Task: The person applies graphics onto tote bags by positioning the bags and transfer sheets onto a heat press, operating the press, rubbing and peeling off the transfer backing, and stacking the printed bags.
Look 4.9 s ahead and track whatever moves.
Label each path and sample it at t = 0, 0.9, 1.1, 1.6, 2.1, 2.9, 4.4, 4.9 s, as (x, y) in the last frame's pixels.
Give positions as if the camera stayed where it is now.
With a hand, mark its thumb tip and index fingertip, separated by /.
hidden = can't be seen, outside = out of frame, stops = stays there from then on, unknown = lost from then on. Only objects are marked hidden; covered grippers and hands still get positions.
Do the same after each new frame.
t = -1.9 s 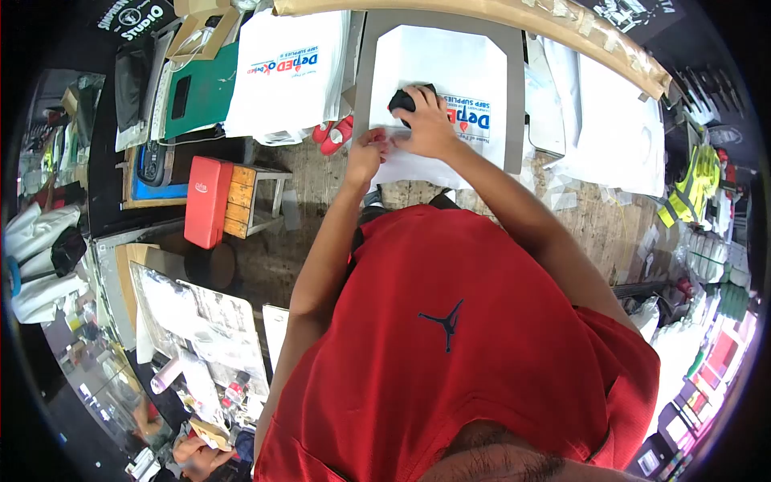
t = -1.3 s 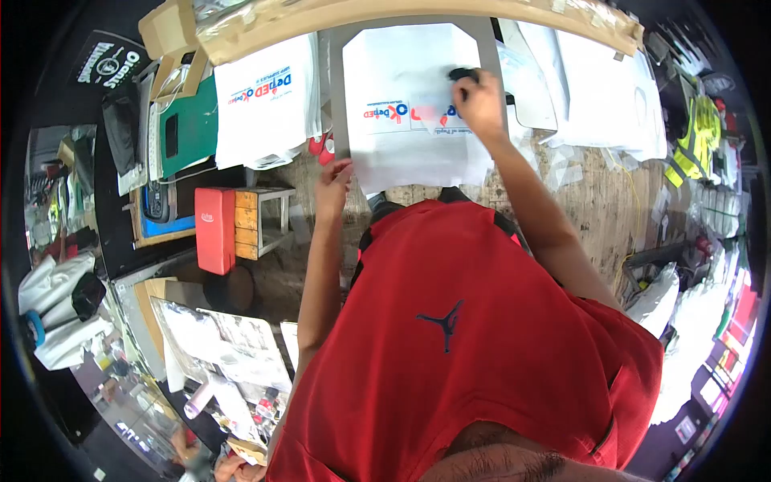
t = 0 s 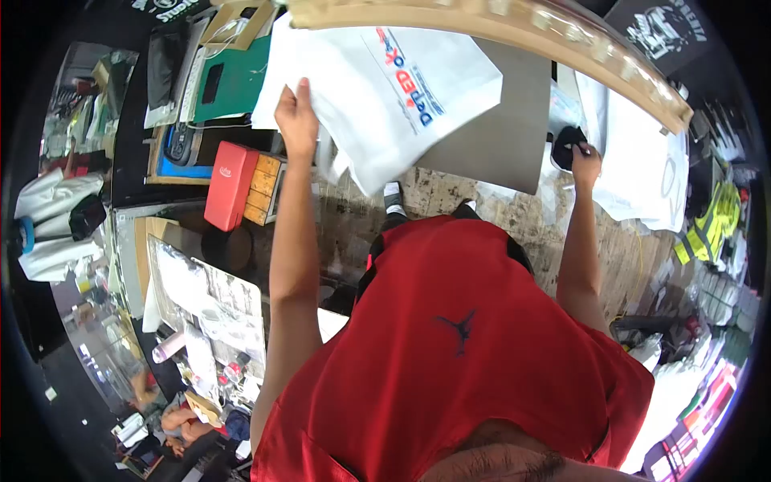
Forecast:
white tote bag: (392, 96) (311, 75) (323, 74) stops
white tote bag: hidden hidden hidden (656, 201) (643, 188) (638, 175) (544, 212) (468, 122)
left hand: (305, 78)/(313, 87) (277, 127)/(270, 121) (265, 108)/(255, 114) (605, 216)/(614, 208) (602, 186)/(614, 173) (625, 140)/(619, 146) (468, 169)/(487, 164) (415, 125)/(410, 123)
right hand: (576, 142)/(583, 140) (538, 229)/(540, 229) (565, 221)/(567, 222) (521, 296)/(514, 298) (518, 354)/(496, 340) (548, 342)/(540, 343) (573, 250)/(575, 234) (523, 143)/(527, 140)

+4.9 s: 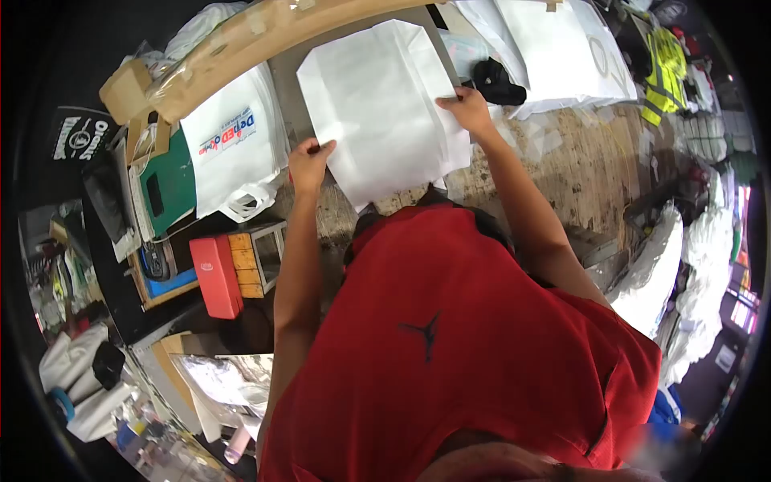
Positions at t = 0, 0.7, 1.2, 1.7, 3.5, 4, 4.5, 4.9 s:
white tote bag: (379, 111) (374, 100) (379, 97) (377, 99) (406, 165) stops
red heat press lid with handle: (283, 30) (283, 30) (283, 30) (283, 30) hidden (433, 57) (430, 46) (413, 44)
translucent logo transfer sheet: hidden hidden hidden hidden hidden hidden (475, 37) (452, 42)
left hand: (333, 140)/(328, 141) (319, 116)/(306, 124) (317, 113)/(305, 123) unknown
right hand: (438, 100)/(442, 95) (424, 78)/(437, 75) stops

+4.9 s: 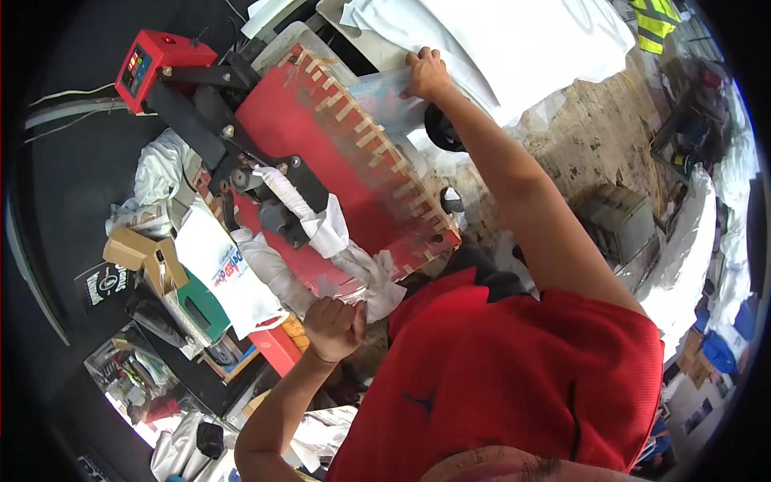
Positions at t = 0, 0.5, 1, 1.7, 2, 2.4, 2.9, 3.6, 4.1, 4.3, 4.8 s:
red heat press lid with handle: (325, 181) (321, 184) (321, 182) (323, 225) (321, 246) (237, 218) stops
translucent logo transfer sheet: (385, 96) (387, 99) (386, 101) (475, 172) (525, 288) (469, 299) (441, 276) (445, 265) (432, 282) (438, 281) (445, 292)
left hand: (359, 300)/(348, 316) (359, 301)/(350, 318) (357, 302)/(347, 321) (351, 314)/(341, 335) (334, 333)/(330, 343) (326, 410)/(329, 410) (323, 314)/(328, 310) (310, 306)/(314, 307) (339, 314)/(343, 310) (340, 313)/(343, 309) (333, 312)/(336, 311)
right hand: (405, 91)/(410, 58) (403, 92)/(405, 65) (402, 88)/(402, 66) (508, 134)/(508, 113) (566, 247)/(563, 211) (471, 272)/(467, 267) (455, 247)/(448, 247) (444, 239)/(457, 234) (445, 252)/(441, 252) (449, 245)/(447, 248) (456, 270)/(457, 262)

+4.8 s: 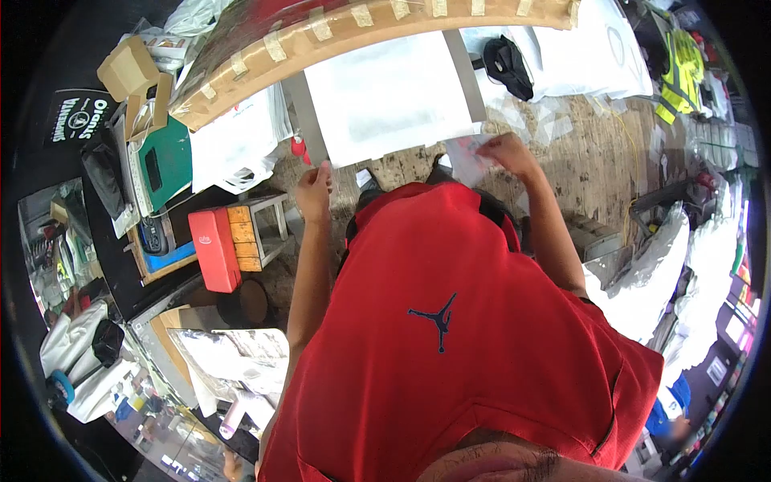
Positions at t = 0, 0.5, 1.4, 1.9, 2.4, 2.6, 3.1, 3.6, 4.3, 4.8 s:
white tote bag: (388, 96) (388, 96) (377, 71) (373, 64) stops
translucent logo transfer sheet: (467, 158) (393, 105) (373, 89) (373, 83) (366, 49) (375, 49) (373, 44) (373, 44) (371, 49) (375, 51)
left hand: (327, 163)/(327, 168) (367, 100)/(364, 93) (314, 69)/(301, 75) (333, 92)/(310, 99) (327, 78)/(304, 76) (380, 87)/(356, 64) (391, 86)/(360, 56) (358, 68)/(338, 38) (395, 82)/(372, 53) unknown
right hand: (480, 146)/(480, 146) (389, 67)/(387, 57) (429, 37)/(440, 35) (417, 79)/(429, 47) (412, 29)/(418, 14) (413, 29)/(416, 15) (416, 28)/(420, 13) (411, 29)/(413, 17) (412, 28)/(415, 16) (415, 29)/(422, 16)

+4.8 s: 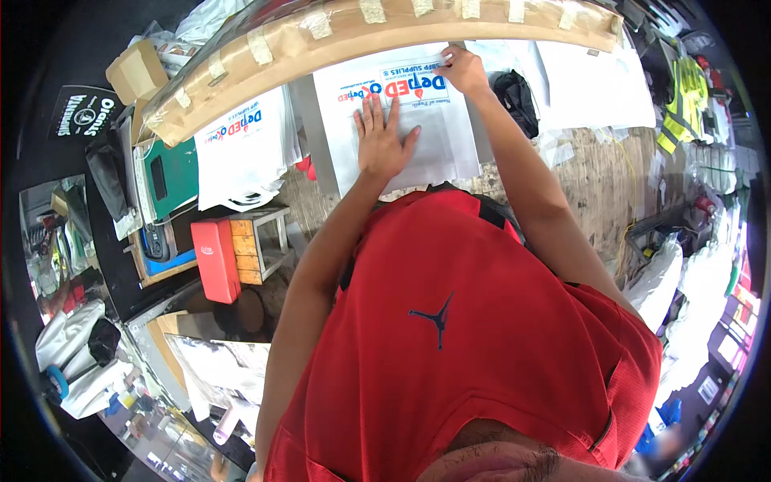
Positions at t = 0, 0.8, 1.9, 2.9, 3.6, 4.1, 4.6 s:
red heat press lid with handle: (367, 24) (367, 24) (367, 24) (367, 24) (367, 24) (371, 15) (450, 71)
right hand: (435, 68)/(443, 55) (434, 70)/(446, 58) (421, 99)/(421, 79) (411, 127)/(414, 97) (413, 129)/(405, 102) (406, 151)/(401, 124) (453, 154)/(455, 143)

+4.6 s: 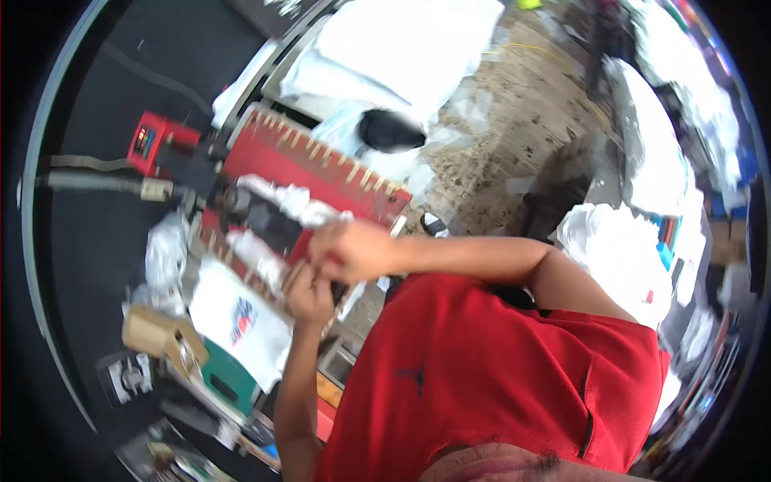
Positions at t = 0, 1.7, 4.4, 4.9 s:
left hand: (318, 262)/(315, 268) (260, 198)/(253, 200) unknown
right hand: (326, 267)/(321, 259) (671, 241)/(670, 238) unknown

